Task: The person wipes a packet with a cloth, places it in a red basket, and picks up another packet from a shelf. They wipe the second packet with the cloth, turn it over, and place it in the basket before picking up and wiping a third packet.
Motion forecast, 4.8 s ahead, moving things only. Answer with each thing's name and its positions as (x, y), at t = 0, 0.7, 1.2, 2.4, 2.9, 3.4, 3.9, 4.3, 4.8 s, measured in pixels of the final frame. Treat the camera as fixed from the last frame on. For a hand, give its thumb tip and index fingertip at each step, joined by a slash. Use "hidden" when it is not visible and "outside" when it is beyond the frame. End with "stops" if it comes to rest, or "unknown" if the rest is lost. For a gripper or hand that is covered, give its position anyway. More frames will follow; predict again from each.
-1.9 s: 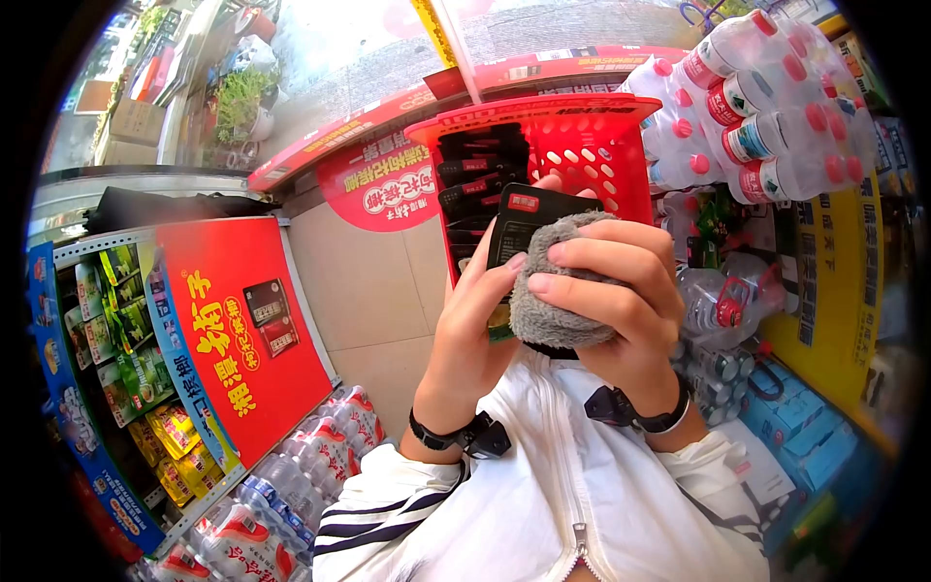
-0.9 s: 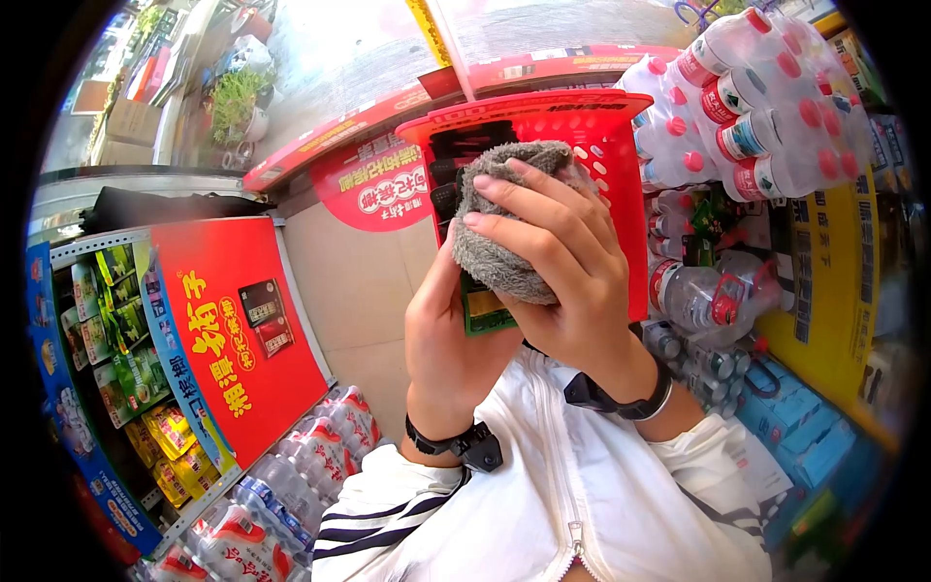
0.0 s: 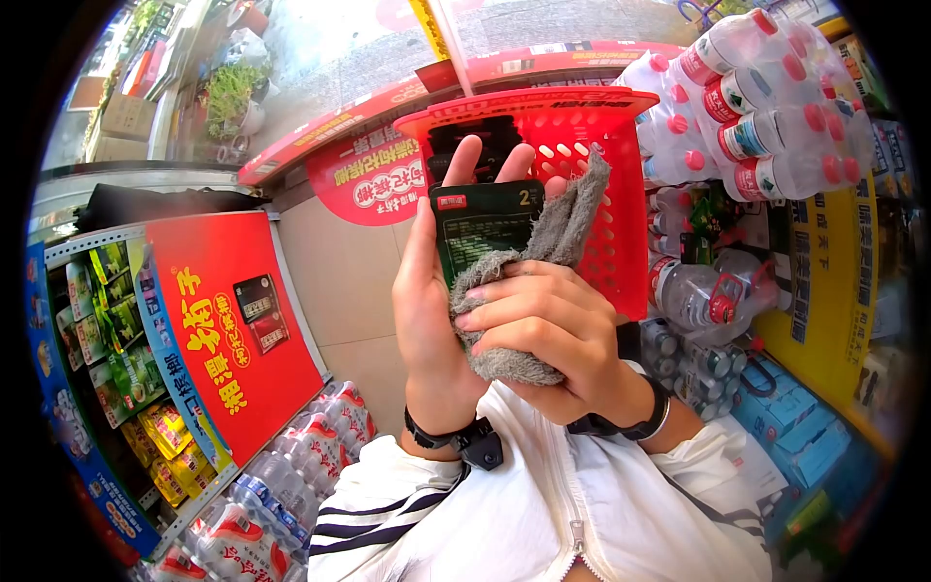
gray cleaning cloth: (521, 298) (574, 274) (563, 317) (622, 329) (734, 304) (738, 304) (727, 304) (721, 303) (714, 302)
black and green packet: (486, 247) (512, 268) (518, 266) (549, 295) (615, 169) (604, 136) (596, 139) (595, 130) (597, 129)
left hand: (419, 195)/(475, 135) (438, 193)/(519, 129) (467, 198)/(518, 137) (357, 314)/(505, 173) (565, 158)/(587, 146) (580, 131)/(599, 118) (574, 130)/(588, 120) (572, 137)/(586, 122) (564, 140)/(589, 116)
right hand: (488, 367)/(494, 336) (566, 327)/(569, 297) (551, 408)/(549, 381) (601, 294)/(576, 300) (771, 247)/(742, 250) (763, 262)/(739, 269) (753, 263)/(726, 269) (747, 261)/(718, 266) (739, 258)/(710, 261)

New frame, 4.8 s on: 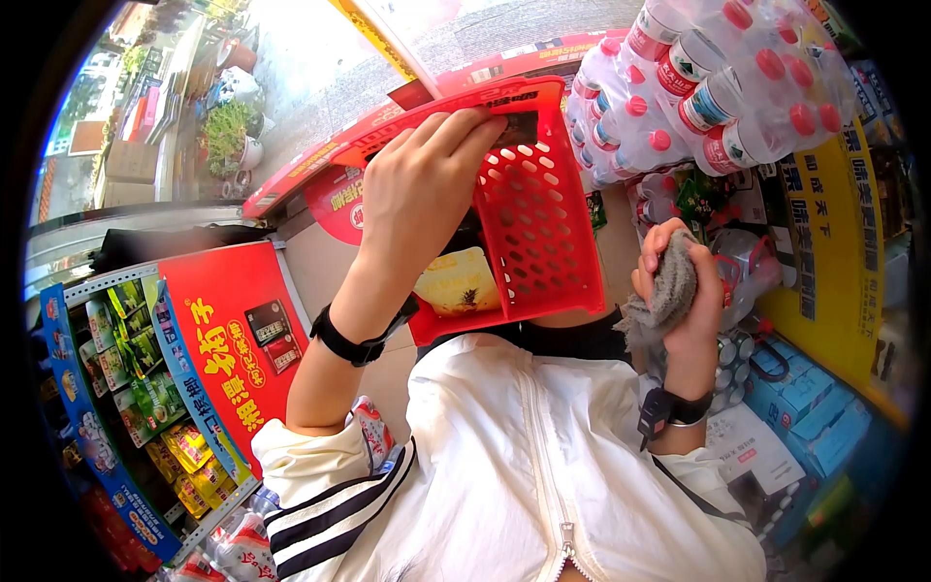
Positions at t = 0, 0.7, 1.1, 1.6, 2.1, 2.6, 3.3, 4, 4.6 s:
gray cleaning cloth: (669, 288) (663, 288) (661, 287) (659, 285) (658, 283) (663, 281) (635, 262) (647, 247) (699, 299)
black and green packet: (512, 129) (506, 139) (508, 148) (509, 143) (508, 136) stops
left hand: (475, 148)/(495, 119) (461, 159)/(487, 136) (457, 160)/(487, 134) (458, 160)/(490, 131) (461, 157)/(494, 128) (433, 183)/(458, 157) (331, 219)/(339, 203) (324, 232)/(330, 214) (414, 242)/(415, 220)
right hand: (693, 236)/(661, 244) (686, 236)/(655, 243) (685, 233)/(654, 241) (683, 230)/(653, 238) (680, 230)/(651, 238) (683, 230)/(666, 212) (656, 228)/(645, 230) (679, 238)/(670, 228) (720, 247)/(686, 230)

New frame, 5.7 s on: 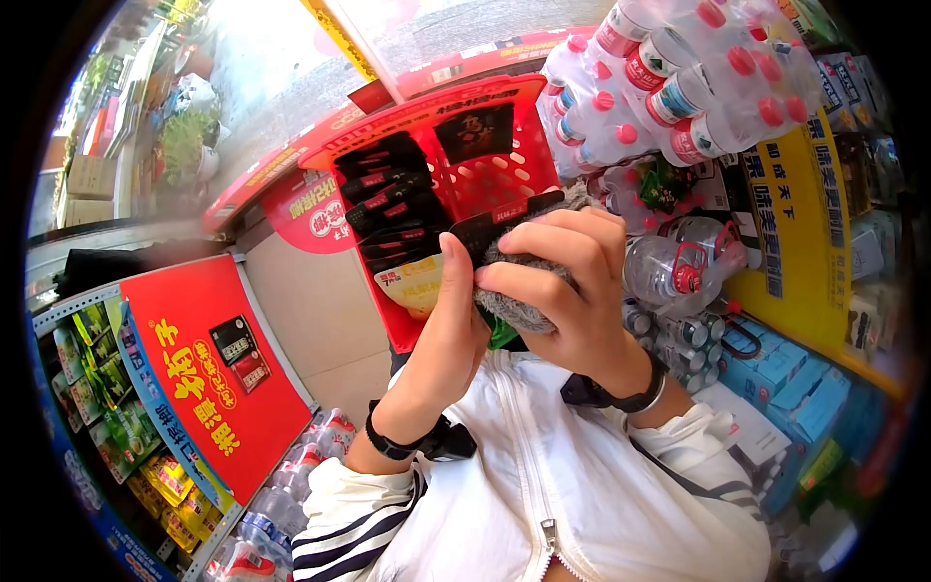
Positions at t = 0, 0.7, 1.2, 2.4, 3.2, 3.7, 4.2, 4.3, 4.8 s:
gray cleaning cloth: (527, 279) (502, 265) (534, 216) (506, 294) (492, 296) (450, 280) (483, 211) (531, 182) (451, 272)
black and green packet: (498, 255) (491, 304) (513, 282) (491, 256) (442, 251) (437, 243) (473, 271) (478, 264) (414, 209)
left hand: (434, 234)/(520, 225) (460, 228)/(514, 192) (503, 277)/(522, 245) (446, 226)/(503, 204) (417, 223)/(439, 204) (376, 235)/(441, 169) (429, 245)/(475, 211) (440, 238)/(483, 212) (337, 189)/(413, 124)
right hand: (510, 293)/(509, 270) (490, 259)/(478, 233) (518, 217)/(514, 178) (481, 346)/(478, 306) (473, 339)/(477, 275) (439, 285)/(421, 259) (471, 207)/(456, 174) (509, 176)/(511, 139) (438, 326)/(420, 298)

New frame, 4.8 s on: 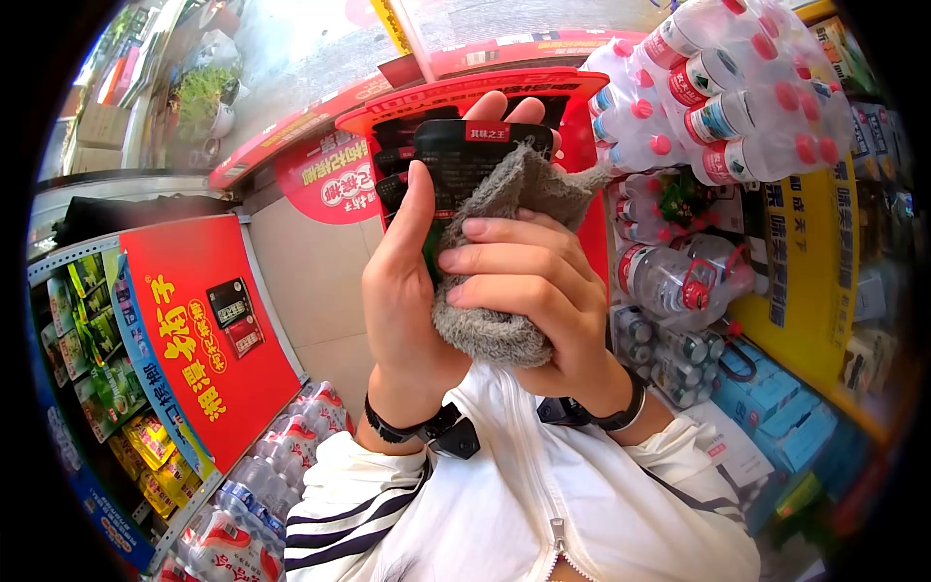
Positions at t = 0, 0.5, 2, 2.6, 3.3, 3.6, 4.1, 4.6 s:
gray cleaning cloth: (502, 262) (565, 298) (703, 231) (588, 146) (594, 138) (599, 129) (605, 135) (696, 187)
black and green packet: (473, 189) (486, 197) (613, 191) (525, 119) stops
left hand: (391, 154)/(482, 98) (417, 150)/(501, 91) (519, 223)/(499, 146) (484, 225)/(482, 189) (482, 227)/(485, 200) (482, 226)/(488, 198) (481, 226)/(487, 201) (458, 220)/(464, 199)
right hand: (479, 316)/(467, 286) (534, 351)/(540, 323) (661, 188)/(670, 168) (560, 140)/(566, 117) (569, 128)/(577, 106) (569, 118)/(577, 95) (568, 120)/(589, 100) (731, 150)/(728, 135)

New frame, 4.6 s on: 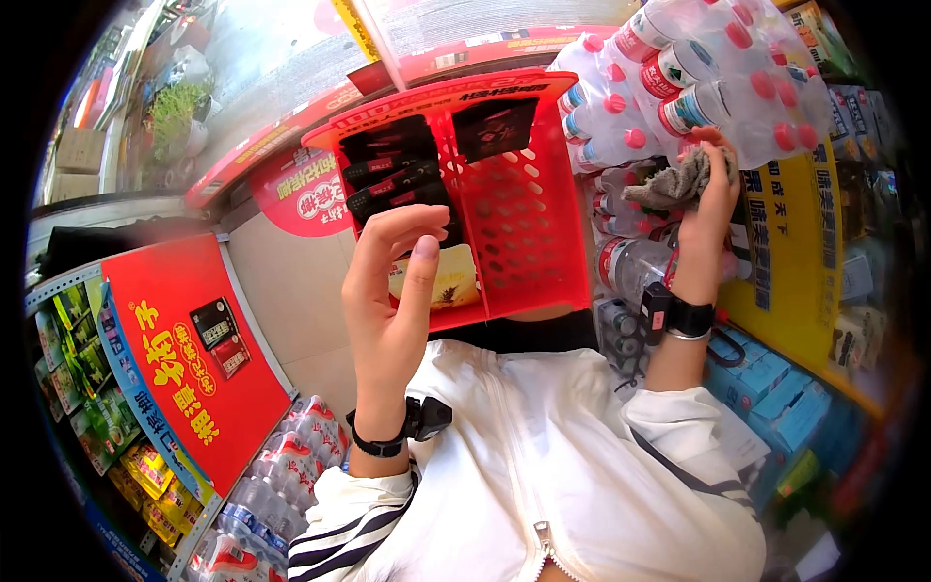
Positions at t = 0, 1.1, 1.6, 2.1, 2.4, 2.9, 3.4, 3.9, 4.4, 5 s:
gray cleaning cloth: (673, 180) (612, 223) (626, 221) (638, 219) (647, 220) (699, 272) (641, 255) (492, 296) (615, 239) (573, 244)
black and green packet: hidden hidden hidden hidden (659, 190) (664, 200) (567, 274) (501, 207) (489, 249) (490, 272)
left hand: (430, 234)/(435, 212) (448, 233)/(456, 211) (453, 229)/(460, 208) (442, 228)/(447, 206) (450, 227)/(457, 208) (458, 236)/(467, 217) (547, 351)/(552, 216) (489, 274)/(498, 199) (487, 274)/(497, 210) (518, 246)/(459, 152)
right hand: (708, 141)/(703, 126) (637, 198)/(627, 197) (668, 205)/(662, 207) (665, 196)/(659, 199) (670, 206)/(661, 203) (714, 249)/(691, 233) (654, 246)/(625, 241) (484, 271)/(477, 255) (557, 241)/(561, 212) (539, 235)/(559, 184)

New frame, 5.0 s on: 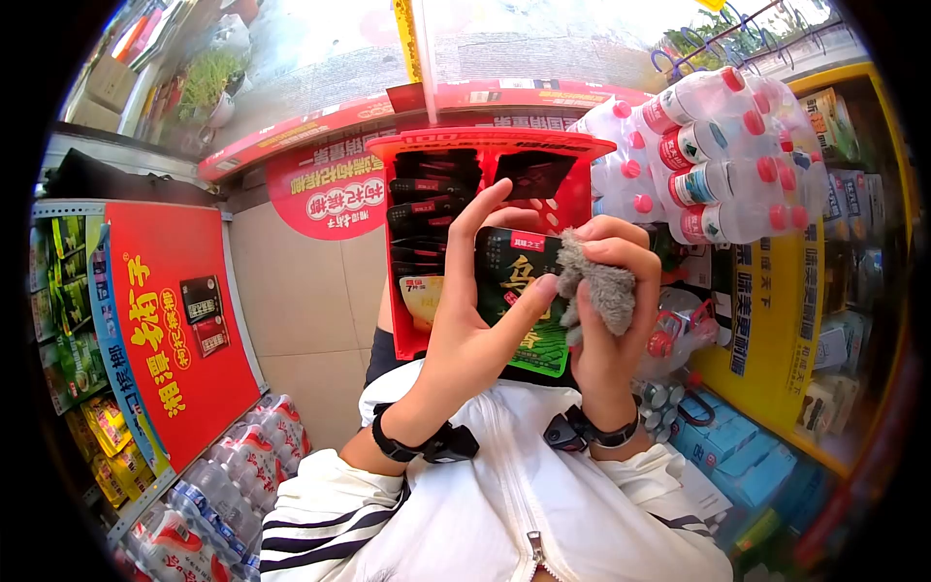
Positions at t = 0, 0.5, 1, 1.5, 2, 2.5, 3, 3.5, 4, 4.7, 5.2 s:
gray cleaning cloth: (596, 285) (556, 280) (438, 368) (462, 324) (462, 393) (617, 330) (512, 296) (631, 311) (674, 318) (674, 313) (670, 307)
black and green packet: (521, 298) (516, 330) (422, 282) (436, 303) (452, 286) (488, 258) (461, 245) (513, 282) (564, 206) (550, 193) (549, 188)
left hand: (549, 280)/(512, 192) (498, 271)/(540, 223) (353, 229)/(506, 187) (374, 239)/(525, 200) (402, 230)/(546, 207) (493, 230)/(429, 149) (432, 212)/(448, 161) (529, 283)/(565, 245) (552, 206)/(556, 187) (539, 190)/(544, 169) (526, 197)/(547, 184)
right hand: (569, 274)/(595, 235) (521, 298)/(554, 244) (441, 399)/(406, 386) (459, 336)/(435, 313) (461, 446)/(424, 423) (645, 358)/(622, 328) (500, 347)/(483, 328) (659, 336)/(648, 324) (699, 327)/(685, 318) (695, 322)/(682, 310) (701, 298)/(690, 288)

